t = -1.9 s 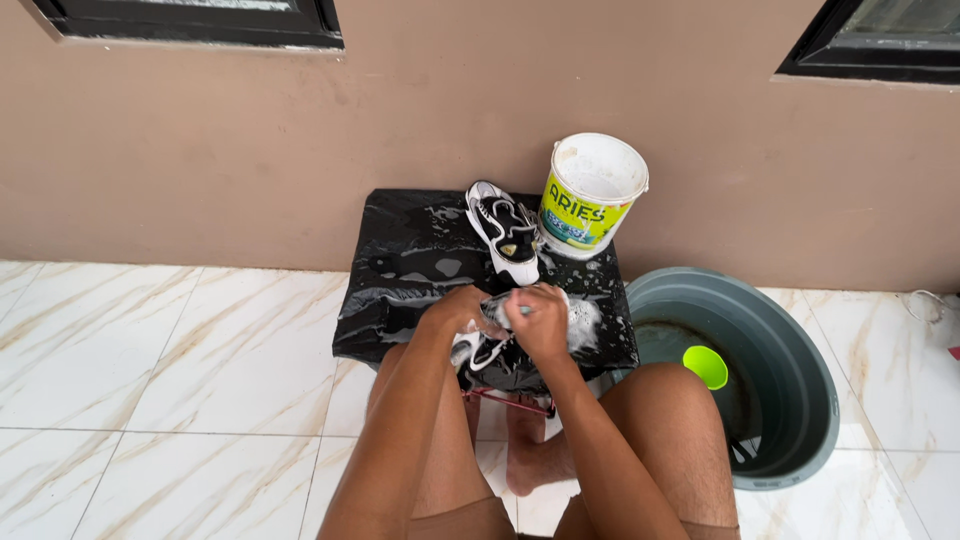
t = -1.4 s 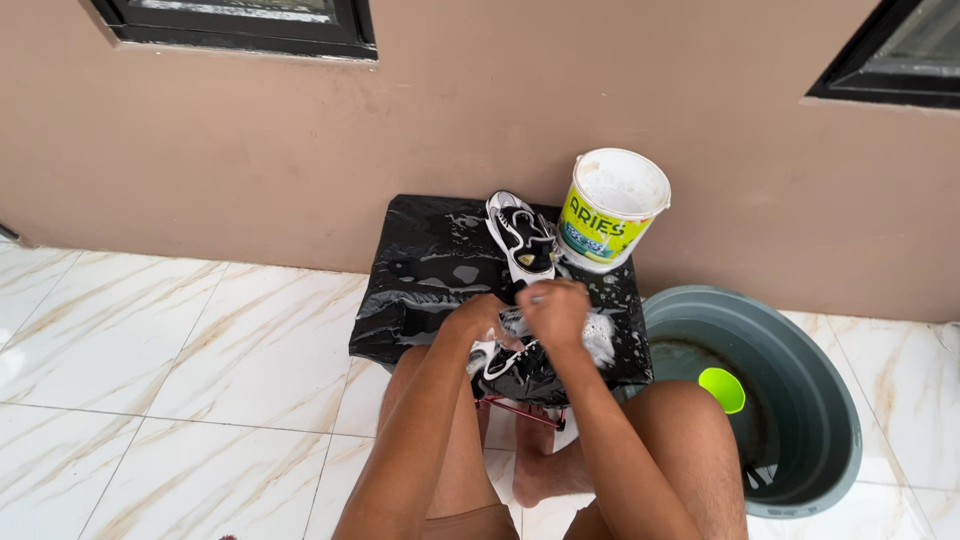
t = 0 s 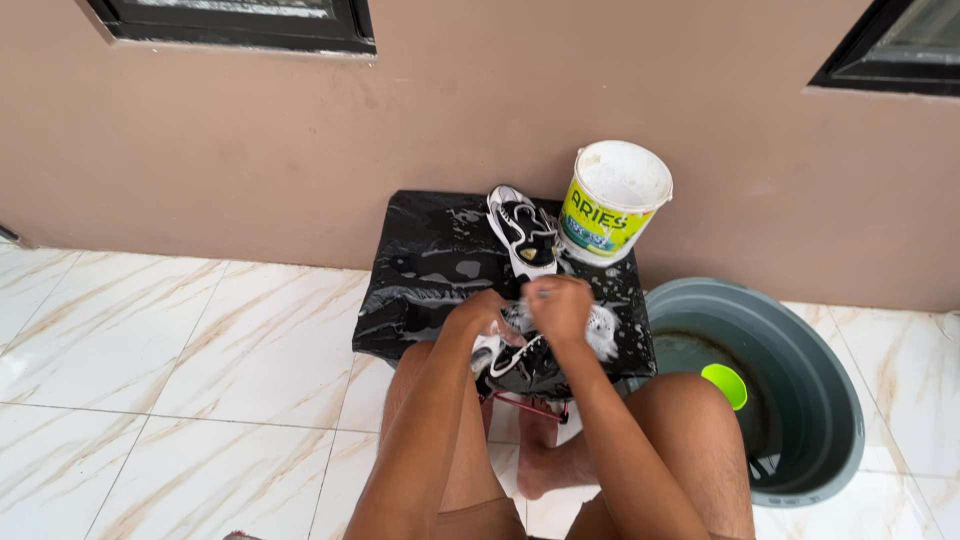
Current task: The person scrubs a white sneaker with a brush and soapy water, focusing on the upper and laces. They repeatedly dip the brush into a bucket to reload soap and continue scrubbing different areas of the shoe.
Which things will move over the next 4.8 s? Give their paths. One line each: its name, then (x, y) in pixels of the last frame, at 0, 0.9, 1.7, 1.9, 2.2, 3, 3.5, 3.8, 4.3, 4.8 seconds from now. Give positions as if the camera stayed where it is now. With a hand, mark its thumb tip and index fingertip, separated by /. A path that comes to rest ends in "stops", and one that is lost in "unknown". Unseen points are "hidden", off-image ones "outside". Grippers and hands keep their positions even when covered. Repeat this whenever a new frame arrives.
black and white sneaker: (519, 348) (553, 329) (526, 343) (523, 339) (532, 331) stops
pale teal scrub brush: (531, 303) (507, 307) (506, 299) (540, 295) (589, 301) (590, 299) (571, 304) (585, 298) (602, 309) (573, 304)
left hand: (529, 343)/(508, 306) (509, 335)/(499, 310) (529, 348)/(509, 316) (528, 345)/(507, 312) (529, 342)/(506, 305) (530, 335)/(508, 301) (529, 330)/(530, 293) stops
right hand: (535, 285)/(531, 297) (495, 295)/(500, 314) (491, 289)/(490, 297) (543, 282)/(540, 295) (601, 284)/(595, 293) (603, 282)/(593, 296) (574, 283)/(569, 306) (596, 280)/(582, 297) (621, 291)/(614, 309) (585, 287)/(571, 308)

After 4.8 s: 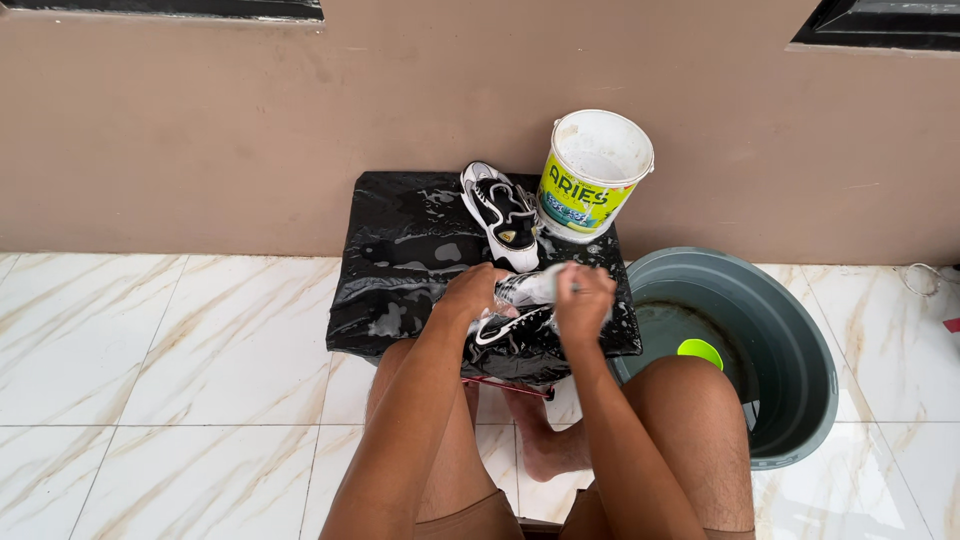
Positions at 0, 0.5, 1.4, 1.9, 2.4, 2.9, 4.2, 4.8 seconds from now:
black and white sneaker: (516, 306) (513, 304) (521, 304) (503, 317) (516, 339) (530, 323) (558, 279) (550, 280)
pale teal scrub brush: (561, 283) (538, 288) (566, 272) (593, 137) (590, 169) (606, 121) (602, 237) (599, 233)
left hand: (521, 310)/(508, 272) (521, 313)/(508, 272) (518, 309)/(508, 270) (568, 326)/(566, 285) (597, 348)/(589, 299) (587, 318)/(592, 283) (584, 255)/(578, 221) (574, 256)/(566, 220)
right hand: (573, 265)/(559, 287) (540, 269)/(540, 300) (578, 252)/(565, 275) (602, 119)/(601, 131) (576, 165)/(595, 161) (595, 113)/(603, 118) (629, 215)/(627, 247) (619, 211)/(616, 242)

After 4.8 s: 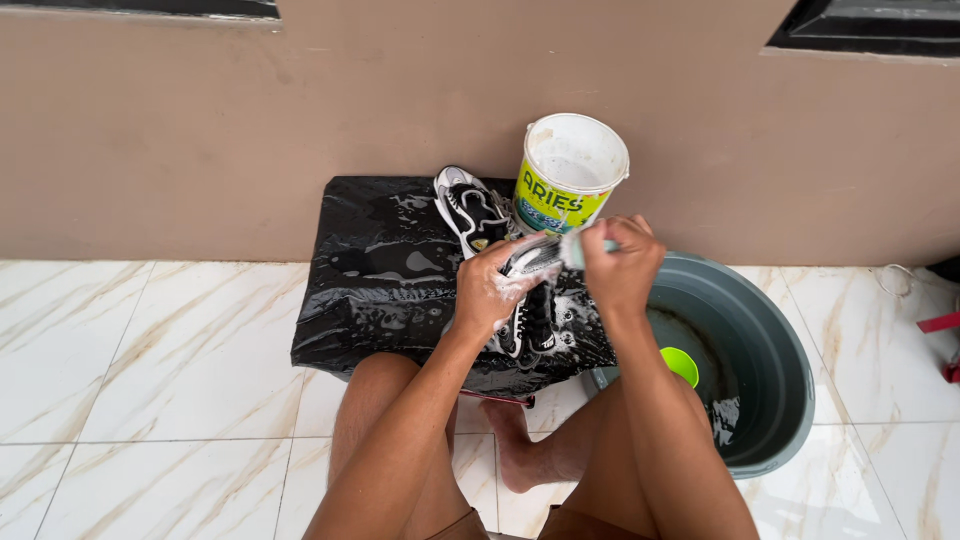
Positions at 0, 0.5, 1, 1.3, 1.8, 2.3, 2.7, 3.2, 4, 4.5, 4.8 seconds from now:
black and white sneaker: (530, 297) (525, 299) (524, 304) (536, 312) (519, 310) (522, 312) (517, 315) (515, 318) (519, 316) (503, 339) (516, 318)
pale teal scrub brush: (581, 247) (572, 252) (549, 257) (596, 252) (572, 263) (574, 276) (566, 268) (567, 281) (567, 286) (510, 309) (529, 281)
left hand: (554, 273)/(546, 235) (557, 280)/(547, 242) (551, 291)/(543, 255) (573, 298)/(568, 261) (552, 290)/(543, 249) (552, 288)/(544, 253) (551, 292)/(542, 254) (546, 290)/(541, 250) (548, 299)/(544, 255) (543, 304)/(543, 283) (540, 286)/(542, 258)
right hand: (601, 225)/(597, 256) (597, 231)/(587, 261) (575, 227)/(562, 264) (625, 235)/(604, 258) (598, 243)/(585, 270) (592, 257)/(588, 284) (594, 245)/(582, 279) (587, 261)/(579, 290) (583, 267)/(580, 293) (505, 282)/(505, 304) (538, 261)/(537, 280)

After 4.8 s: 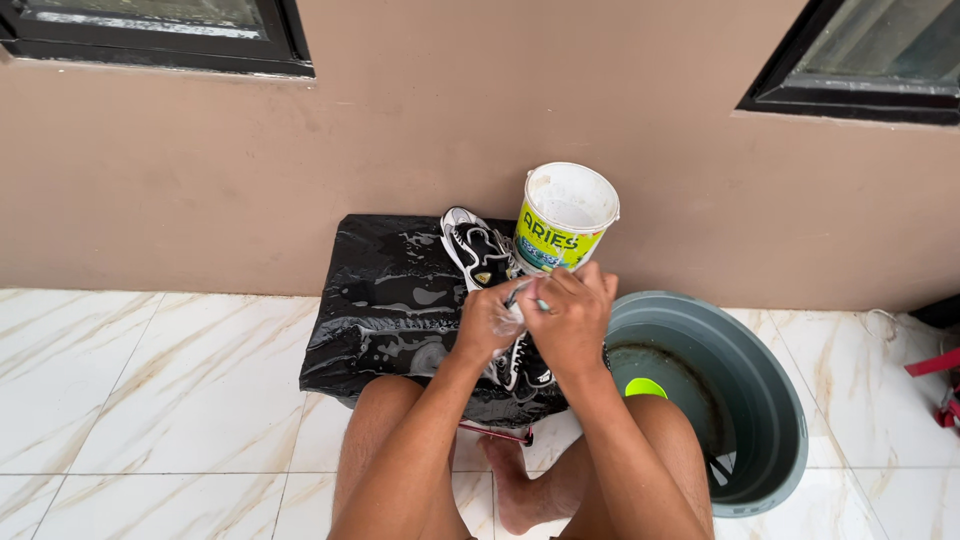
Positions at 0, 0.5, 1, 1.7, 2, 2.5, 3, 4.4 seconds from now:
black and white sneaker: (519, 342) (539, 331) (542, 328) (524, 352) (541, 333) (523, 357) (540, 333) (532, 331)
pale teal scrub brush: (533, 303) (580, 298) (578, 292) (531, 307) (567, 286) (526, 316) (591, 283) (568, 289)
left hand: (542, 312)/(543, 286) (559, 311)/(559, 275) (556, 309)/(555, 274) (552, 306)/(556, 271) (555, 303)/(557, 274) (546, 302)/(552, 272) (554, 309)/(554, 276) (546, 312)/(544, 279)
right hand: (540, 285)/(539, 302) (594, 281)/(586, 306) (591, 274)/(585, 300) (534, 288)/(531, 310) (579, 264)/(571, 289) (528, 299)/(527, 323) (613, 263)/(606, 299) (588, 261)/(577, 297)

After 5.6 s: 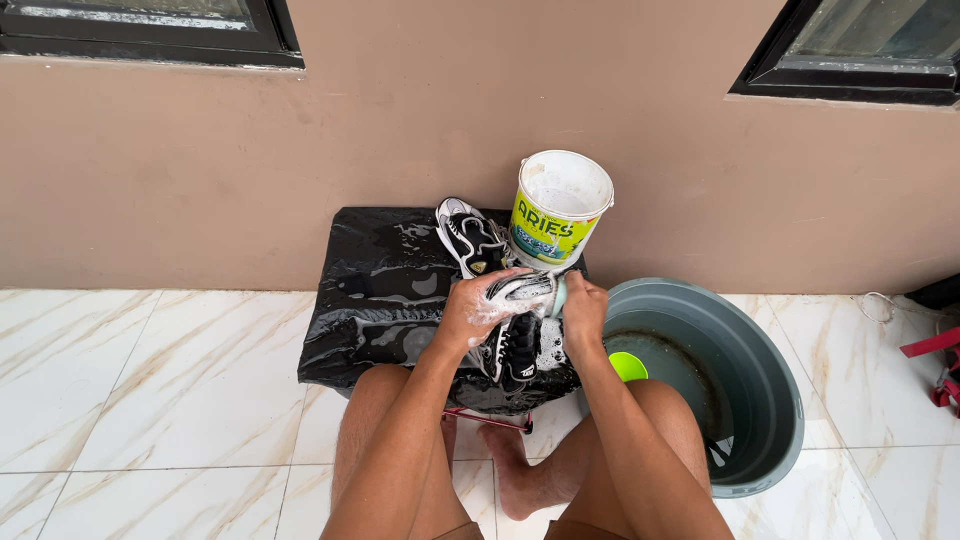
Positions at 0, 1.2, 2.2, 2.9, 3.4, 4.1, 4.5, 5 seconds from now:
pale teal scrub brush: (557, 295) (556, 297) (550, 295) (554, 302) (540, 299) (533, 295) (550, 299) (542, 289)
right hand: (563, 275)/(552, 294) (564, 274)/(550, 294) (568, 265)/(562, 312) (571, 285)/(571, 320) (555, 269)/(545, 309) (529, 268)/(533, 301) (554, 280)/(543, 301) (550, 259)/(557, 300)

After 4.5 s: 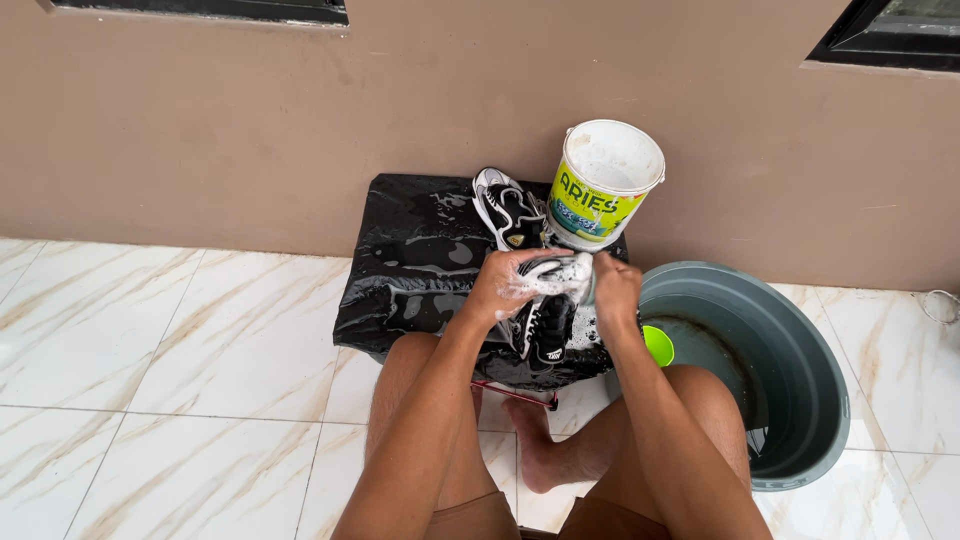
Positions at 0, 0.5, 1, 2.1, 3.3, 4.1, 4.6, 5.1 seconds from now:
pale teal scrub brush: (588, 278) (583, 265) (593, 267) (597, 266) (557, 289) (577, 276) (590, 274) (595, 272)
right hand: (594, 257)/(581, 279) (593, 234)/(599, 278) (605, 242)/(606, 269) (616, 244)/(611, 278) (553, 260)/(560, 296) (575, 244)/(583, 288) (604, 254)/(608, 279) (610, 251)/(602, 279)

